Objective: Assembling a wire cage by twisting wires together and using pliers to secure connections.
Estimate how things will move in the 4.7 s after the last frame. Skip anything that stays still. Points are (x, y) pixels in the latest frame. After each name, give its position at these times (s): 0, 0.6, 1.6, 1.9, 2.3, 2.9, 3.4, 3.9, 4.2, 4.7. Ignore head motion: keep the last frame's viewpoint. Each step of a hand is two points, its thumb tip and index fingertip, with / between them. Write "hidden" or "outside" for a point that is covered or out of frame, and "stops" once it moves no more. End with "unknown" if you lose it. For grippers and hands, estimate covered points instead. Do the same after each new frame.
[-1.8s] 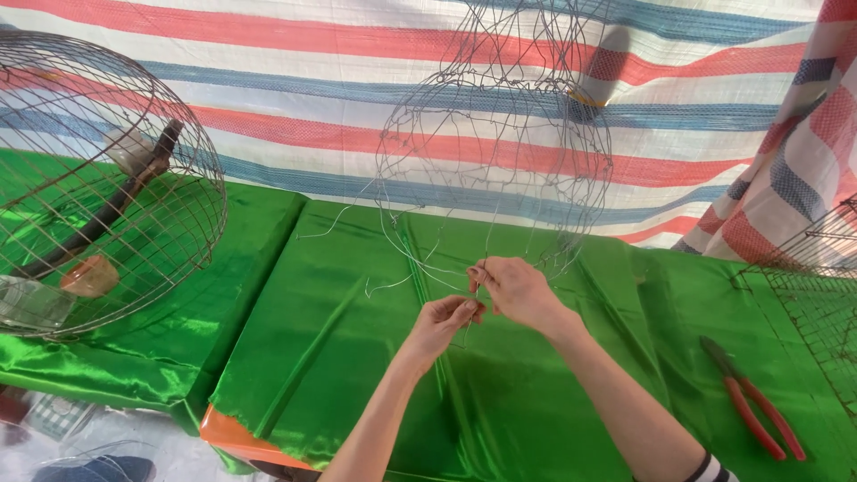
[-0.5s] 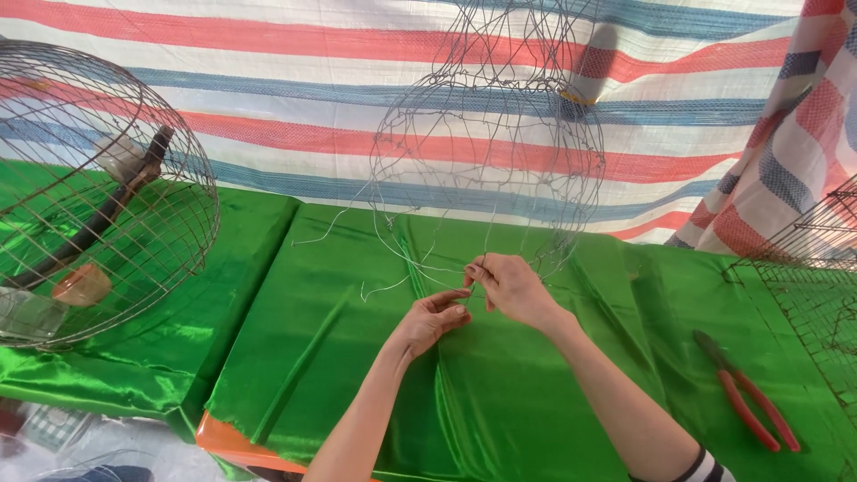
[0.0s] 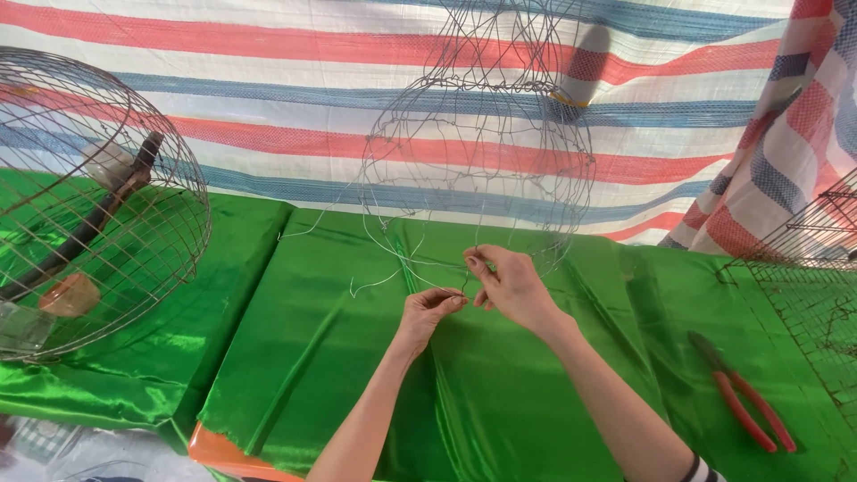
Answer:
right hand: (470, 260)/(465, 259) (484, 310)/(484, 294) (459, 302)/(460, 294) stops

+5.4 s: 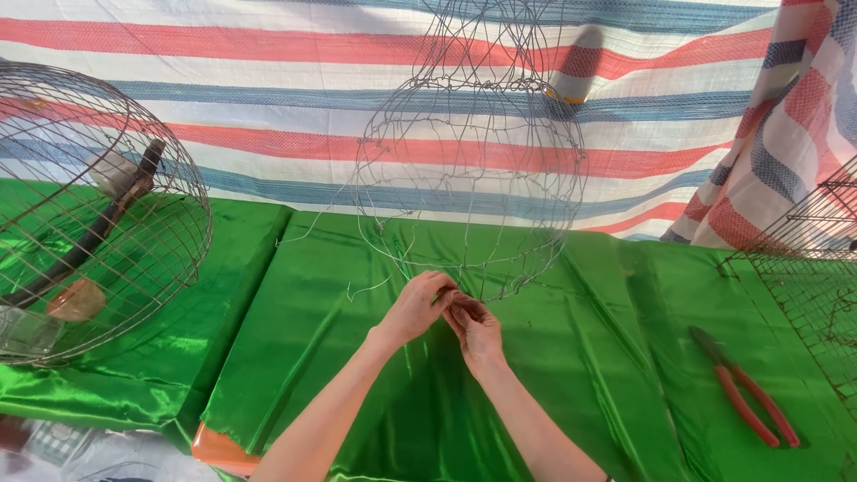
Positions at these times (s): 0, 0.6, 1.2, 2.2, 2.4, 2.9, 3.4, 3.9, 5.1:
left hand: (456, 295)/(454, 294) (455, 296)/(453, 294) (460, 299)/(453, 298) (459, 298)/(456, 299) (458, 299)/(456, 298) (459, 301)/(457, 301) (458, 303)/(457, 302) (460, 312)/(459, 313) (460, 311)/(456, 311)
right hand: (454, 307)/(459, 299) (454, 303)/(459, 296) (454, 304)/(460, 297) (458, 301)/(458, 299) (458, 301)/(453, 299) (457, 302)/(448, 306) (468, 283)/(453, 303) (467, 298)/(458, 309) (455, 296)/(451, 300)

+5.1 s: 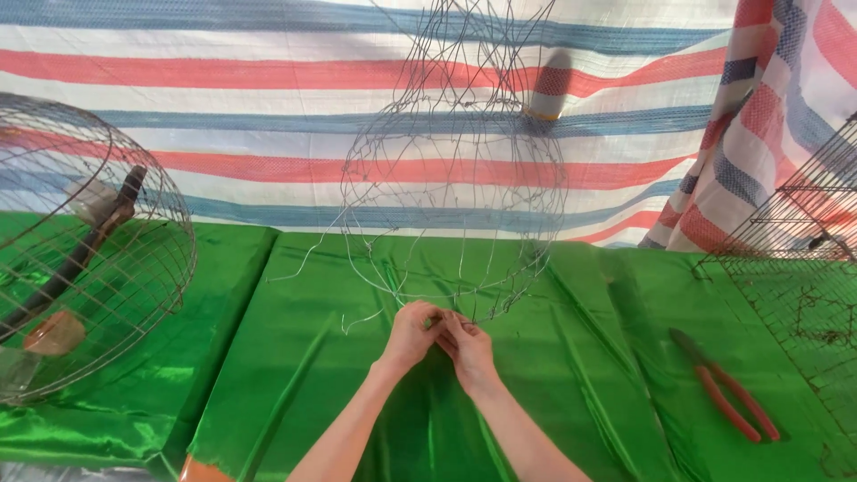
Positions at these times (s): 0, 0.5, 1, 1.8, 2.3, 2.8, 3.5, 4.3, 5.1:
right hand: (444, 310)/(441, 314) (444, 310)/(446, 316) (455, 339)/(457, 330) (448, 327)/(455, 316) (449, 326)/(451, 318) (446, 323)/(451, 322) (448, 324)/(451, 322) (447, 326)/(449, 321) (443, 322)/(447, 312)

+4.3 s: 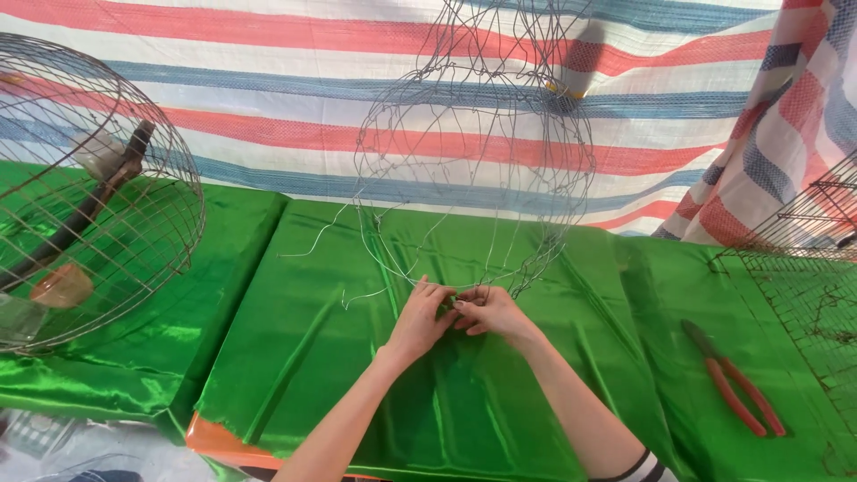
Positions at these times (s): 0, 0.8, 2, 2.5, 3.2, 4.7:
red-handled pliers: (727, 374) (727, 374) (727, 374) (727, 374) (727, 379) (560, 347)
left hand: (460, 315)/(456, 294) (461, 313)/(453, 303) (460, 296)/(458, 294) stops
right hand: (456, 305)/(458, 300) (453, 301)/(457, 290) (468, 300)/(467, 292) (470, 302)/(467, 293) (710, 350)/(727, 364) (561, 362)/(565, 341)

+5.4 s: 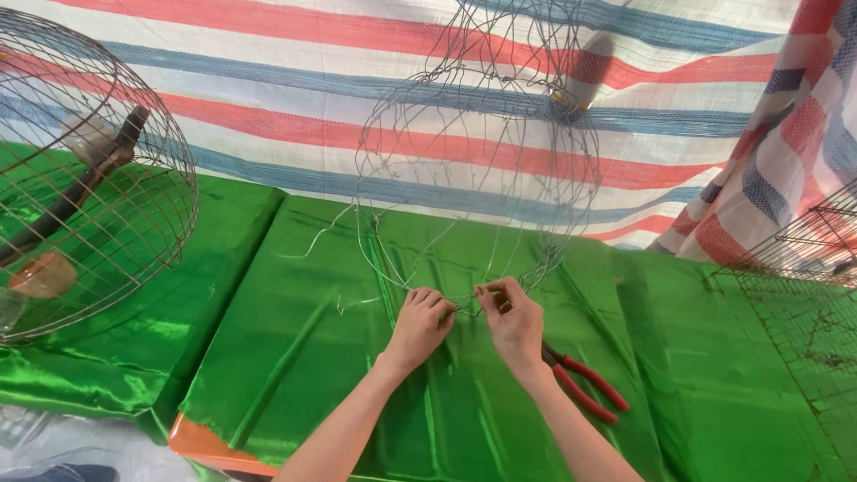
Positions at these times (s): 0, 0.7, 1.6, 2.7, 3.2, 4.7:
left hand: (451, 312)/(449, 313) (450, 314)/(445, 316) (456, 305)/(456, 299) (456, 300)/(458, 300) (456, 298)/(459, 297) (459, 302)/(462, 294)
right hand: (481, 291)/(483, 292) (473, 304)/(481, 308) (491, 328)/(489, 316) (458, 305)/(457, 294) (487, 309)/(487, 300) (571, 404)/(589, 374)

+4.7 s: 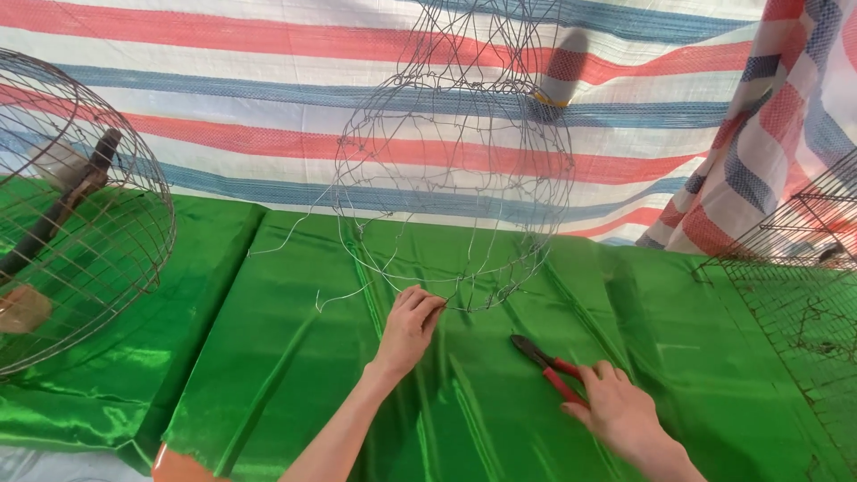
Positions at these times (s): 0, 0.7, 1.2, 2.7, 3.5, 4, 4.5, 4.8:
red-handled pliers: (560, 372) (554, 375) (502, 343) (485, 324) (485, 333) (482, 340) stops
right hand: (562, 408)/(579, 376) (568, 389)/(572, 387) (497, 356)/(501, 370) (472, 325)/(500, 346) (469, 336)/(492, 359) (471, 343)/(485, 361) (474, 353)/(482, 363) (474, 359)/(482, 364)

